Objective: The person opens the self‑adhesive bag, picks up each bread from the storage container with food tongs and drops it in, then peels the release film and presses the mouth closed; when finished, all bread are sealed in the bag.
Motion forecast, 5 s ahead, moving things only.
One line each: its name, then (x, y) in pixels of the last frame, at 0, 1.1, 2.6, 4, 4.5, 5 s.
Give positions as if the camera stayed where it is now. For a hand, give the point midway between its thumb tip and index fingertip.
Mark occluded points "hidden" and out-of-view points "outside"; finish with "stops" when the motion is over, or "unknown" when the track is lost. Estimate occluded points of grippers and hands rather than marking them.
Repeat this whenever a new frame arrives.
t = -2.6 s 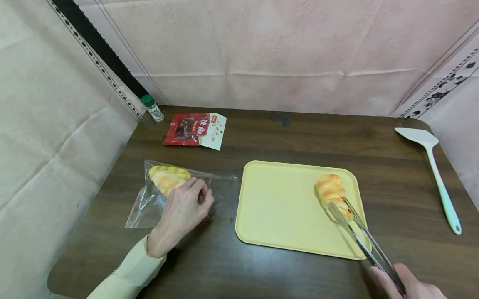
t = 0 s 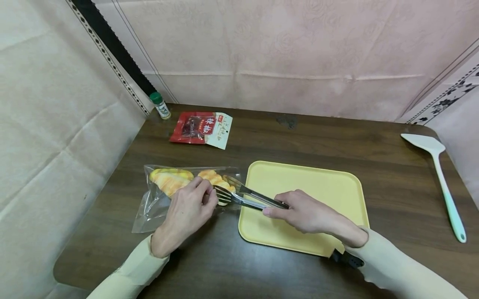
metal food tongs: (258, 201) (244, 208) (262, 208) (390, 226) (407, 219) (411, 218)
orange-striped rectangular bread: (216, 184) (205, 177) stops
right hand: (270, 215) (247, 222) (271, 226) (390, 239) (411, 228) (417, 225)

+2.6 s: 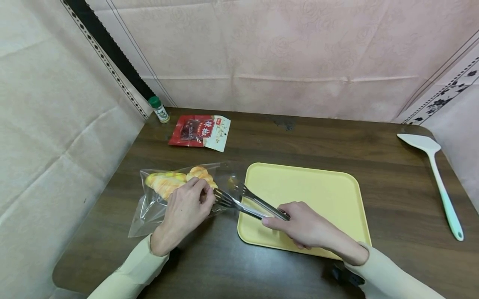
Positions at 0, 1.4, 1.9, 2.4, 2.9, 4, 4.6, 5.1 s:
metal food tongs: (260, 208) (386, 224) (403, 217) (407, 217) (407, 224) stops
right hand: (270, 227) (388, 238) (408, 227) (414, 224) (407, 237) (411, 226) (344, 216) (293, 218)

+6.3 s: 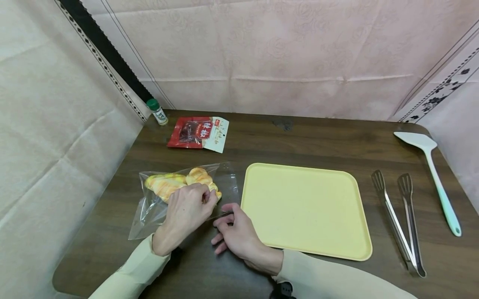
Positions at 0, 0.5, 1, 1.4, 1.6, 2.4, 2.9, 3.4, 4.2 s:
orange-striped rectangular bread: (204, 179) (204, 179) (204, 179) (204, 179) (204, 179) (204, 179) (209, 187) (203, 182) (189, 171)
clear self-adhesive plastic bag: (184, 198) (184, 198) (187, 200) (186, 200) (186, 200) (188, 201) (189, 195) (197, 184) (202, 170)
yellow-green striped bread: (165, 177) (165, 177) (165, 177) (165, 177) (165, 177) (165, 177) (175, 179) (168, 190) (171, 187)
golden oval bread: (166, 188) (166, 188) (166, 188) (166, 188) (166, 188) (166, 188) (183, 195) (182, 204) (189, 195)
left hand: (206, 199) (206, 198) (206, 183) (203, 159) (209, 161) (214, 166) (204, 154) (186, 141) (157, 138)
right hand: (216, 214) (214, 213) (212, 217) (212, 218) (211, 218) (212, 217) (215, 214) (224, 197) (235, 164)

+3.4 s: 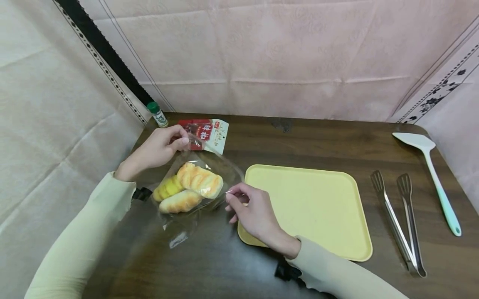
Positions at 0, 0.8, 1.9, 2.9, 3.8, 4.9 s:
orange-striped rectangular bread: (201, 180) (187, 168) (180, 168) (187, 170) (184, 172) (179, 168)
clear self-adhesive plastic bag: (197, 185) (202, 171) (201, 169) (202, 170) (202, 172) (200, 174)
yellow-green striped bread: (168, 189) (167, 185) (158, 182) (162, 186) (158, 191) (151, 190)
golden oval bread: (180, 202) (188, 191) (182, 188) (187, 190) (183, 195) (172, 194)
left hand: (186, 143) (157, 140) (151, 140) (158, 141) (159, 140) (168, 144)
right hand: (224, 198) (234, 165) (233, 160) (238, 151) (240, 152) (233, 141)

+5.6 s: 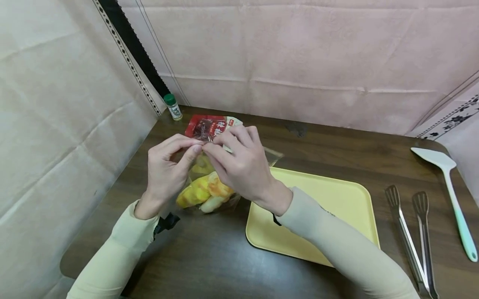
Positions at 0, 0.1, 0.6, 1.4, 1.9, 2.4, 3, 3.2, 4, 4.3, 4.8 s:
orange-striped rectangular bread: (220, 186) (220, 186) (223, 187) (226, 187) (225, 186) (225, 187) (225, 186) (225, 187) (226, 185) (227, 183) (230, 182)
right hand: (203, 146) (202, 145) (206, 142) (211, 147) (212, 146) (208, 149) (214, 146) (213, 148) (217, 145) (224, 145) (236, 147)

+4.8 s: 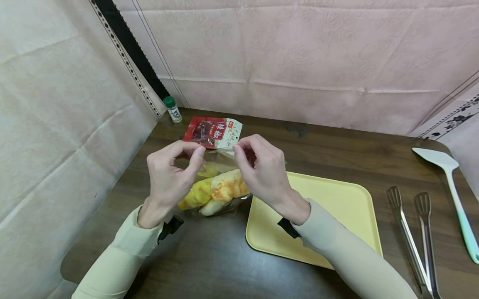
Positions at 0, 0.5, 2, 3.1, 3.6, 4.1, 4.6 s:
orange-striped rectangular bread: (229, 185) (233, 183) (231, 185) (224, 184) (222, 182) (220, 181) (217, 184)
yellow-green striped bread: (196, 194) (195, 195) (194, 195) (189, 196) (189, 196) (188, 197) (185, 196)
thin release film strip: (221, 149) (233, 150) (276, 156) (291, 164) (302, 168) (313, 168) (315, 173)
left hand: (200, 150) (199, 149) (192, 144) (180, 140) (176, 137) stops
right hand: (235, 150) (249, 152) (301, 160) (329, 172) (343, 178) (365, 178) (369, 182)

